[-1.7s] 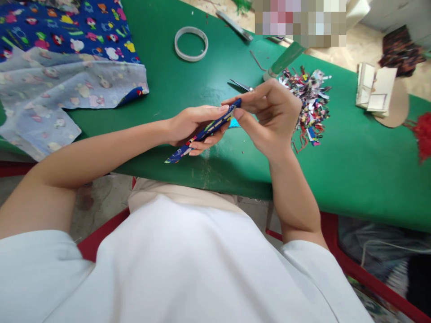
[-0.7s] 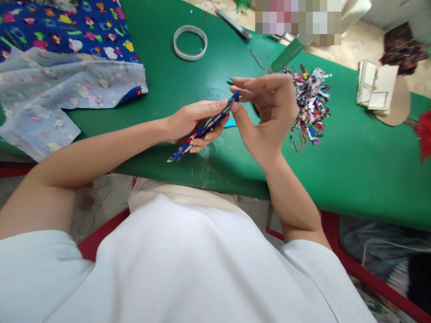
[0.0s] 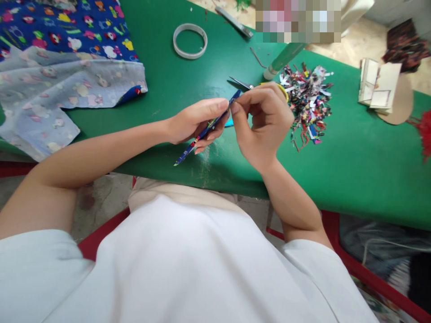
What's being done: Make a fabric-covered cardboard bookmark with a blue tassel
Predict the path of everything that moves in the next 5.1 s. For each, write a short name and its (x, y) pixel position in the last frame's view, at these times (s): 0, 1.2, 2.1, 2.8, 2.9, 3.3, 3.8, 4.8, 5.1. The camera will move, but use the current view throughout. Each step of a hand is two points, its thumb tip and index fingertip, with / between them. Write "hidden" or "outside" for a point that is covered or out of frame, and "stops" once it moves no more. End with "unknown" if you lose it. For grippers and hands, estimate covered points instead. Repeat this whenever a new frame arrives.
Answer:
left hand: (233, 100)/(225, 120) (238, 102)/(223, 119) (229, 102)/(225, 124) (234, 92)/(226, 124) (236, 95)/(227, 123) (233, 98)/(226, 120) (224, 96)/(228, 126) (232, 102)/(224, 118) (228, 101)/(227, 119)
right hand: (232, 100)/(233, 108) (237, 102)/(232, 114) (234, 107)/(238, 118) (234, 102)/(235, 101) (235, 100)/(235, 102) (235, 96)/(235, 108) (236, 98)/(236, 111) (230, 103)/(238, 118) (234, 99)/(236, 116)

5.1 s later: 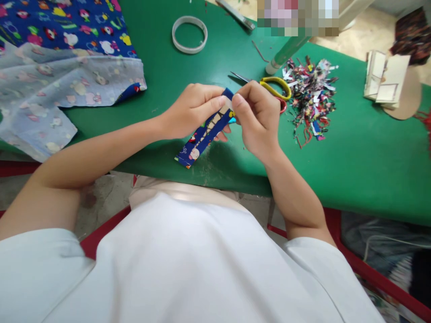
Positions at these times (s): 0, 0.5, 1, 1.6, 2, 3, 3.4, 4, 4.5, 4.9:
blue patterned fabric-covered cardboard bookmark: (207, 131) (212, 130) (222, 137) (222, 137) (220, 138) (219, 140) (220, 140) (221, 132) (221, 132) (217, 131)
left hand: (229, 98)/(227, 116) (226, 97)/(223, 103) (224, 101)/(230, 92) (220, 107)/(229, 92) (220, 106)/(227, 92) (217, 107)/(226, 95) (220, 109)/(227, 94) (222, 107)/(229, 112) (225, 105)/(227, 117) (220, 104)/(220, 114)
right hand: (235, 95)/(237, 113) (244, 94)/(240, 114) (243, 89)/(242, 112) (248, 87)/(241, 113) (244, 89)/(241, 115) (239, 92)/(238, 117) (241, 90)/(240, 116) (250, 87)/(244, 113) (248, 86)/(243, 113) (236, 95)/(235, 98)

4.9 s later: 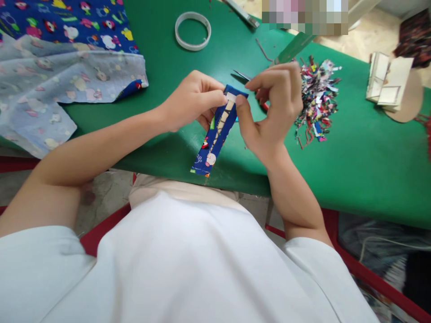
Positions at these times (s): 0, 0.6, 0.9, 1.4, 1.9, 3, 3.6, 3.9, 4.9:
blue patterned fabric-covered cardboard bookmark: (220, 130) (217, 137) (220, 137) (220, 136) (221, 135) (221, 136) (225, 137) stops
left hand: (224, 102)/(223, 113) (221, 109)/(224, 119) (220, 111)/(224, 119) (221, 110)/(227, 120) (221, 109)/(225, 118) (220, 110)/(225, 118) (228, 99)/(227, 111) (227, 98)/(226, 111) (223, 102)/(224, 115)
right hand: (240, 94)/(239, 97) (231, 103)/(224, 105) (229, 107)/(224, 105) (234, 99)/(229, 106) (237, 102)/(230, 106) (233, 99)/(229, 108) (235, 99)/(229, 106) (235, 100)/(228, 107) (223, 105)/(227, 107)

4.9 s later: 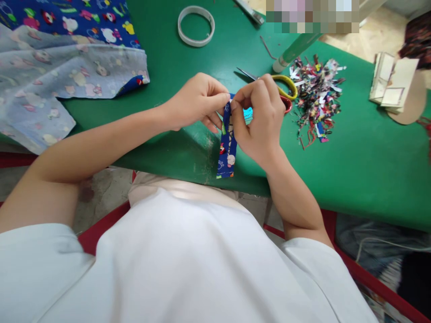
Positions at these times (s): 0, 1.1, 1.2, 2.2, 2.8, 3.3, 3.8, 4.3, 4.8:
right hand: (227, 102)/(230, 105) (220, 113)/(235, 111) (220, 111)/(236, 111) (221, 106)/(234, 111) (220, 107)/(233, 111) (222, 106)/(234, 113) (221, 105)/(233, 112) (221, 106)/(232, 113) (220, 110)/(230, 112)

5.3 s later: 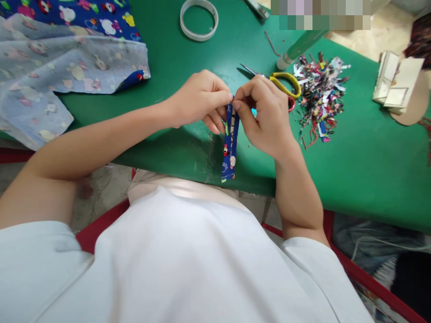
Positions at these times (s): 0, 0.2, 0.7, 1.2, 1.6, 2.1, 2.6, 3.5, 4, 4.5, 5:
blue patterned fabric-covered cardboard bookmark: (231, 137) (232, 136) (232, 136) (233, 135) (233, 134) (236, 128) (238, 127) (254, 139) (266, 144) (268, 145) (244, 129)
left hand: (228, 99)/(228, 112) (229, 98)/(229, 112) (229, 99)/(229, 111) (230, 98)/(231, 112) (230, 98)/(232, 111) (232, 90)/(233, 105) (238, 95)/(238, 98) (236, 99)/(234, 103) (237, 101)/(233, 108) (235, 107)/(234, 111) (232, 95)/(236, 98)
right hand: (233, 98)/(239, 109) (236, 99)/(240, 108) (229, 100)/(237, 108) (234, 97)/(241, 107) (235, 94)/(244, 106) (241, 86)/(251, 94) (247, 85)/(259, 108) (238, 103)/(256, 121) (244, 108)/(251, 120) unknown

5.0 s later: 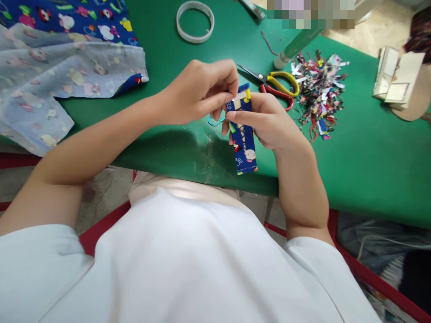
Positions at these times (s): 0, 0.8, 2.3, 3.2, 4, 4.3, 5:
blue patterned fabric-covered cardboard bookmark: (242, 129) (245, 132) (222, 136) (225, 137) (229, 136) stops
left hand: (229, 95)/(233, 99) (226, 100)/(229, 101) (233, 99)/(221, 101) (231, 97)/(225, 103) (244, 97)/(220, 105) (244, 96)/(218, 106) (240, 91)/(217, 107)
right hand: (222, 118)/(225, 113) (220, 111)/(230, 117) (230, 108)/(239, 128) (226, 107)/(247, 126) (238, 108)/(253, 125) (232, 108)/(253, 124) (229, 109)/(252, 124)

